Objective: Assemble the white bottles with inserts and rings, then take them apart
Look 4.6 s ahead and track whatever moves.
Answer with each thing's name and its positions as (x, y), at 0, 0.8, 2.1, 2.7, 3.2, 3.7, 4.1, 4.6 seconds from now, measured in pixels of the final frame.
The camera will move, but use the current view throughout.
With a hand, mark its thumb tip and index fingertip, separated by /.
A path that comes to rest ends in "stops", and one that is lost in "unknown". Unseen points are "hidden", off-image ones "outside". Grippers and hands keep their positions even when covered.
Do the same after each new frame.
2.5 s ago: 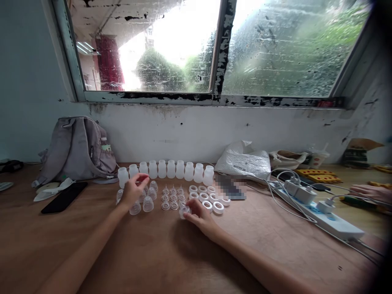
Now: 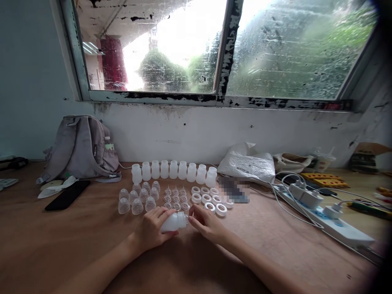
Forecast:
frosted white bottle: (172, 223) (173, 226) (179, 232) (177, 218) (179, 224) (181, 224) (184, 220) (192, 212)
white screw ring: (183, 220) (184, 224) (190, 233) (182, 206) (185, 213) (182, 214) (185, 203) (180, 202)
clear silicone nipple: (189, 218) (189, 223) hidden (184, 203) (186, 210) (182, 211) (185, 198) (175, 197)
clear dome cap: (151, 204) (151, 204) (151, 204) (151, 204) (151, 204) (151, 204) (150, 204) (154, 196)
left hand: (176, 233)/(177, 211) (178, 237)/(179, 214) (180, 245)/(182, 220) (174, 227)/(176, 206) (182, 235)/(186, 217) (185, 246)/(182, 222) (154, 202)/(158, 196) (150, 190)/(152, 194)
right hand: (188, 217)/(191, 220) (186, 234)/(183, 216) (187, 222)/(196, 238) (189, 223)/(186, 218) (190, 223)/(179, 205) (183, 237)/(177, 212) (183, 227)/(180, 212) (191, 213)/(187, 206)

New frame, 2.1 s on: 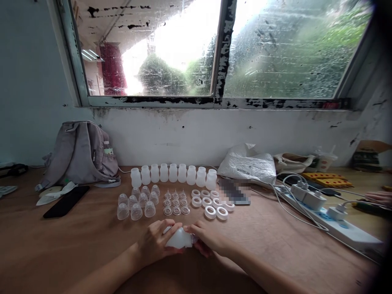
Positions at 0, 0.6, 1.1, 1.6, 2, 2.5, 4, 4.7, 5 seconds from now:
frosted white bottle: (178, 238) (176, 224) (178, 230) (181, 230) (184, 225) (192, 217) (192, 227) (195, 233) (187, 228)
white screw ring: (190, 239) (181, 211) (184, 218) (181, 220) (184, 208) (179, 207) (174, 221) (178, 228) (172, 214)
clear silicone nipple: hidden (183, 208) (185, 215) (181, 216) (184, 202) (174, 202) (168, 219) (171, 225) (166, 210)
clear dome cap: (150, 210) (150, 210) (150, 210) (150, 210) (148, 210) (153, 201) (166, 219) (169, 225) (166, 209)
left hand: (180, 252)/(182, 225) (173, 233)/(176, 210) (182, 241)/(186, 222) (185, 253)/(182, 227) (153, 207)/(157, 200) (148, 195)/(151, 199) (169, 220)/(168, 212) (174, 233)/(173, 219) (172, 217)/(172, 203)
right hand: (186, 227)/(196, 244) (188, 229)/(185, 224) (189, 229)/(178, 210) (182, 244)/(176, 217) (183, 233)/(179, 217) (190, 218)/(187, 211) (190, 230)/(187, 218) (198, 223)/(192, 226) (192, 221)/(185, 214)

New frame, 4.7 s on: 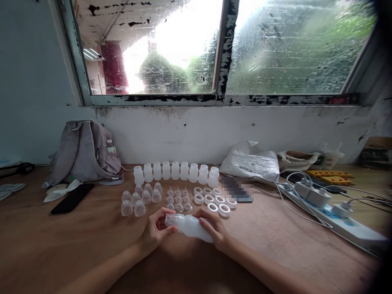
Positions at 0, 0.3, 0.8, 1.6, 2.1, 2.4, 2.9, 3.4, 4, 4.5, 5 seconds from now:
frosted white bottle: (198, 229) (188, 225) (132, 173) (129, 180) stops
white screw ring: (181, 223) (175, 210) (128, 161) (127, 171) stops
clear silicone nipple: (174, 220) (169, 206) (126, 157) (126, 167) stops
clear dome cap: (172, 220) (168, 205) (126, 158) (127, 168) stops
white screw ring: (213, 208) (213, 208) (213, 208) (213, 208) (212, 206) (214, 207) (190, 209) (188, 224) (185, 222) (188, 221) (191, 224)
clear silicone nipple: (170, 207) (170, 207) (170, 207) (170, 207) (170, 207) (171, 206) (186, 228) (186, 227) (182, 219) (186, 221) (188, 223)
left hand: (177, 228)/(176, 215) (175, 212)/(174, 199) (129, 160)/(125, 155) (130, 171)/(124, 164) (172, 206)/(170, 200) (175, 205)/(174, 203) (183, 225)/(183, 209) (185, 224)/(185, 220) (184, 215)/(182, 217) (184, 218)/(186, 219) (186, 232)/(188, 226)
right hand: (201, 219)/(195, 222) (194, 217)/(187, 210) (192, 213)/(189, 203) (191, 215)/(188, 208) (206, 202)/(205, 201) (210, 208)/(214, 202) (195, 216)/(190, 200) (191, 234)/(184, 223) (187, 226)/(184, 218) (192, 220)/(193, 218) (195, 221)/(193, 217)

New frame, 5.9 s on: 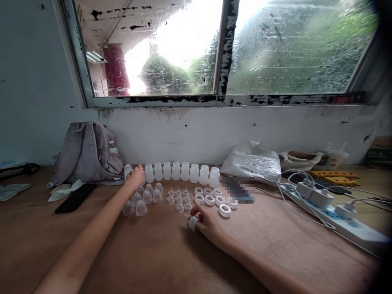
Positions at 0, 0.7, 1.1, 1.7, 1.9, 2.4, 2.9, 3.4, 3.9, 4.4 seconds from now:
frosted white bottle: (140, 176) (170, 208) (180, 218) (182, 230) (180, 234) (176, 224) (175, 224) (174, 224) (175, 227) (175, 228)
white screw ring: (194, 223) (196, 215) (194, 209) (191, 212) (190, 212) (189, 209) (189, 210) (189, 212) (191, 216) (193, 218)
clear silicone nipple: (188, 218) (193, 212) (195, 206) (193, 207) (193, 207) (194, 205) (195, 207) (195, 209) (197, 212) (198, 214)
left hand: (144, 172)/(141, 168) (168, 197)/(170, 197) (183, 220)/(180, 204) (187, 237)/(187, 230) (185, 233)/(187, 235) (178, 216)/(185, 223) (176, 215)/(185, 224) (174, 214)/(185, 226) (176, 217)/(185, 228) (177, 218)/(185, 232)
right hand: (195, 220)/(192, 217) (195, 212)/(196, 206) (199, 203)/(193, 197) (195, 217)/(195, 209) (196, 215)/(197, 208) (197, 210)/(194, 202) (198, 214)/(195, 204) (196, 218)/(194, 208) (198, 209)/(202, 213) (200, 212)/(206, 218)

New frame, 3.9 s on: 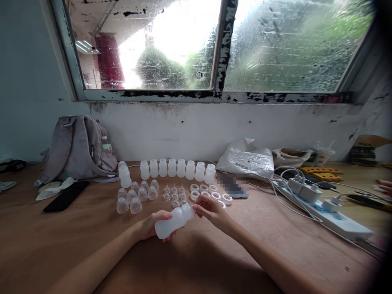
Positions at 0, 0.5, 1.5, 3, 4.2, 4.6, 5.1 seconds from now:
frosted white bottle: (170, 225) (171, 226) (169, 222) (193, 212) (198, 210) stops
white screw ring: (187, 212) (188, 214) (185, 211) (183, 197) (183, 201) (179, 206) (178, 208)
clear silicone nipple: (193, 209) (194, 211) (191, 207) (178, 190) (177, 198) (173, 203) (172, 207)
clear dome cap: (153, 194) (153, 194) (153, 194) (153, 193) (164, 195) (169, 202) (170, 207)
left hand: (171, 214)/(181, 225) (172, 215)/(181, 229) (169, 211)/(180, 224) (154, 196)/(156, 185) (159, 194)/(160, 190) (171, 209)/(169, 195) (174, 217)/(175, 200)
right hand: (194, 206)/(197, 210) (196, 209)/(201, 214) (193, 218)/(189, 199) (191, 205)/(186, 203) (191, 204)/(191, 200) (191, 209)/(189, 203) (191, 211)/(189, 204)

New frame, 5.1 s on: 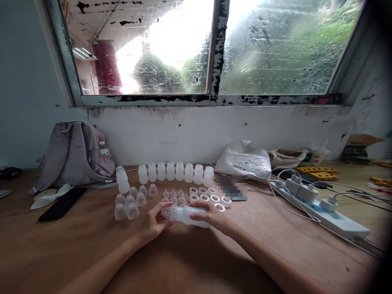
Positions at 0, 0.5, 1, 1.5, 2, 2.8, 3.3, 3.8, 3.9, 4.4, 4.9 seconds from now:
frosted white bottle: (195, 217) (196, 223) (196, 225) (192, 219) (175, 204) (133, 177) stops
white screw ring: (177, 213) (179, 222) (179, 225) (176, 212) (166, 193) (131, 168) stops
clear silicone nipple: (170, 212) (172, 222) (173, 225) (170, 210) (162, 188) (130, 164) stops
clear dome cap: (168, 212) (170, 222) (171, 225) (169, 210) (162, 188) (130, 164) stops
white screw ring: (219, 209) (219, 209) (219, 209) (219, 209) (219, 209) (219, 209) (219, 209) (219, 209) (219, 209) (218, 211) (209, 204)
clear silicone nipple: (174, 208) (174, 208) (174, 208) (174, 208) (174, 208) (174, 208) (174, 208) (174, 208) (174, 208) (178, 216) (184, 225)
left hand: (173, 223)/(174, 205) (175, 232)/(177, 216) (177, 235)/(179, 218) (176, 219)/(171, 201) (165, 190)/(165, 182) (134, 165)/(132, 161) (134, 167)/(132, 163) (165, 187)/(166, 182) (177, 205)/(176, 196) (183, 219)/(185, 213) (185, 229)/(188, 212)
right hand: (191, 216)/(188, 209) (191, 209)/(189, 217) (191, 210)/(189, 218) (193, 207)/(188, 214) (196, 201)/(190, 205) (193, 204)/(190, 208) (193, 205)/(190, 209) (195, 202)/(193, 203) (198, 202)/(196, 200) (212, 200)/(215, 199) (201, 209)/(199, 200)

